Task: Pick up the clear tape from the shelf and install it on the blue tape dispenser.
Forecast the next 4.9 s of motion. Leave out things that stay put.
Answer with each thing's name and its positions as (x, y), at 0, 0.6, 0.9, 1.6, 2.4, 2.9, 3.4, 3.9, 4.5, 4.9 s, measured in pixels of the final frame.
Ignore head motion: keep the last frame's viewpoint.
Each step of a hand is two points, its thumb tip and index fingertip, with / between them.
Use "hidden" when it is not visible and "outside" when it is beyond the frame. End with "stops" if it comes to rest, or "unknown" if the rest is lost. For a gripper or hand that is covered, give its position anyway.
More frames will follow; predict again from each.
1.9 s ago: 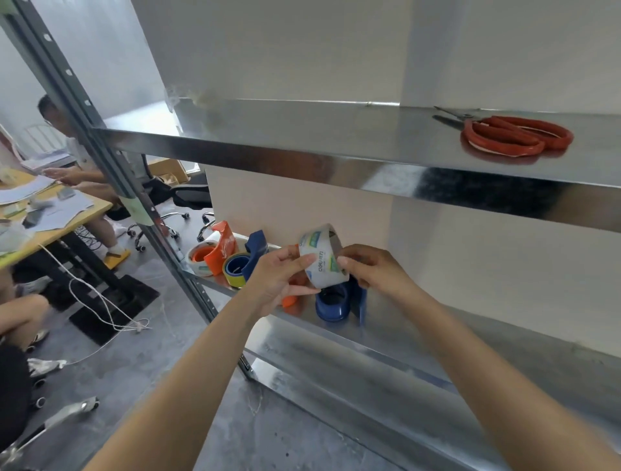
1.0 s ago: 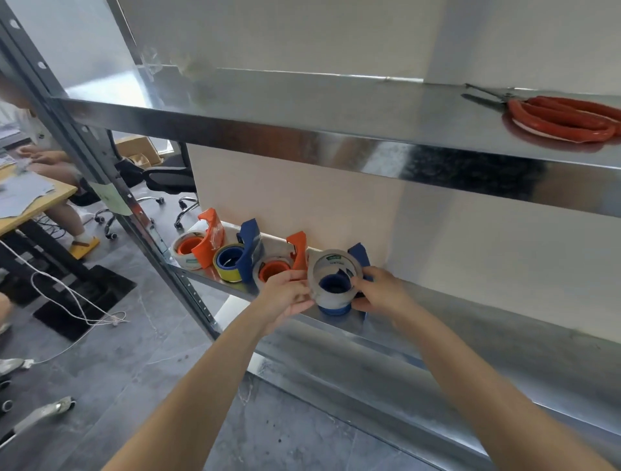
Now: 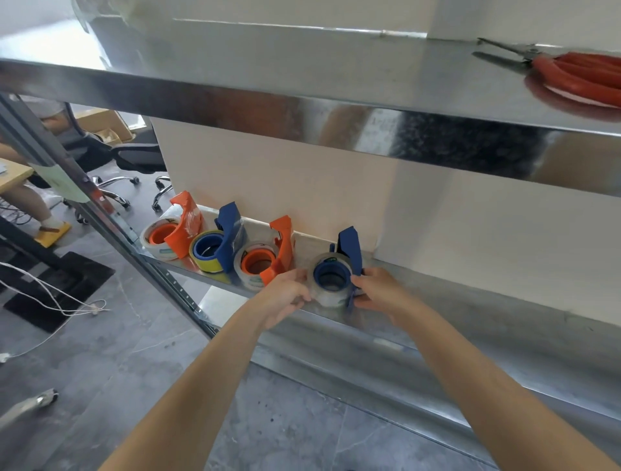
clear tape roll: (331, 281) (324, 277) (310, 277) (307, 278) (293, 261) (290, 267) (291, 268) (275, 257) (282, 274) (285, 269)
blue tape dispenser: (342, 271) (329, 254) (309, 246) (298, 236) (281, 216) (282, 223) (284, 223) (264, 213) (271, 223) (271, 218)
left hand: (306, 302)/(318, 278) (299, 281)/(301, 257) (310, 254)/(325, 268) (287, 239)/(305, 256) (269, 226)/(287, 239) (272, 226)/(296, 250) (259, 227)/(286, 240) (251, 220)/(278, 233) (250, 212)/(284, 231) (251, 217)/(278, 232)
right hand: (353, 279)/(349, 281) (353, 293)/(345, 274) (332, 286)/(324, 266) (315, 285)/(321, 287) (298, 263)/(311, 275) (290, 255)/(300, 276) (285, 219)/(290, 256) (276, 281)/(286, 270) (279, 228)/(286, 246) (283, 253)/(287, 237)

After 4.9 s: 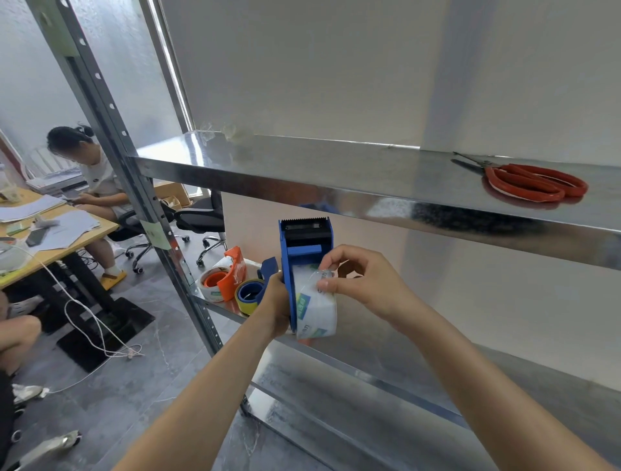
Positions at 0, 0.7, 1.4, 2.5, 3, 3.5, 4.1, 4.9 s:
clear tape roll: (315, 302) (318, 302) (289, 314) (247, 326) (230, 321) (229, 325) (223, 322) (242, 310)
blue tape dispenser: (307, 266) (310, 264) (284, 278) (243, 291) (228, 284) (230, 288) (234, 283) (252, 267)
left hand: (292, 264)/(311, 277) (301, 262)/(316, 274) (284, 271)/(299, 281) (237, 296)/(248, 307) (229, 277)/(246, 290) (223, 276)/(243, 289) (227, 281)/(242, 290) (252, 269)/(266, 301)
right hand: (316, 284)/(320, 273) (325, 250)/(322, 251) (301, 259)/(296, 257) (233, 206)/(232, 212) (210, 191)/(206, 194) (205, 216)/(210, 207) (189, 199)/(184, 197) (223, 163)/(221, 159)

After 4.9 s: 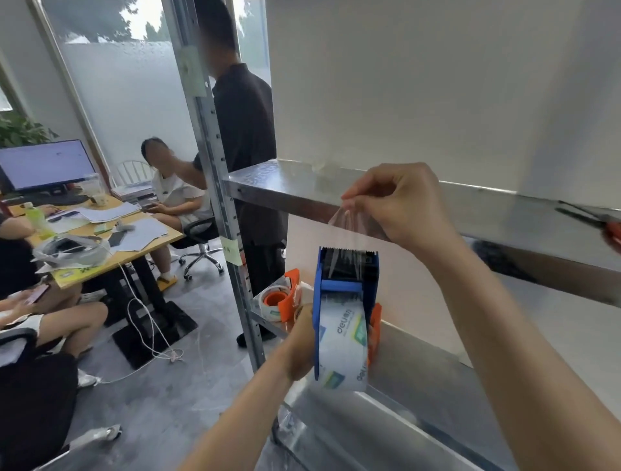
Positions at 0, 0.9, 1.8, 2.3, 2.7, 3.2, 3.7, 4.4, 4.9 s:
clear tape roll: (343, 343) (342, 349) (352, 344) (341, 323) (345, 323) (368, 325) (398, 345) (411, 367) (409, 371)
blue tape dispenser: (345, 298) (347, 304) (360, 300) (355, 289) (354, 298) (379, 306) (409, 329) (422, 356) (420, 362)
left hand: (344, 300)/(358, 336) (342, 307)/(355, 317) (377, 325)/(375, 322) (355, 319)/(345, 313) (322, 302)/(331, 295) (340, 307)/(344, 308) (376, 320)/(380, 333) (400, 378)/(396, 349) (397, 379)/(398, 353)
right hand: (343, 200)/(345, 197) (343, 256)/(335, 257) (380, 279)/(342, 272) (380, 258)/(346, 260) (367, 257)/(356, 267) (395, 275)/(387, 277) (426, 312)/(410, 304) (436, 353)/(429, 341) (434, 351)/(428, 347)

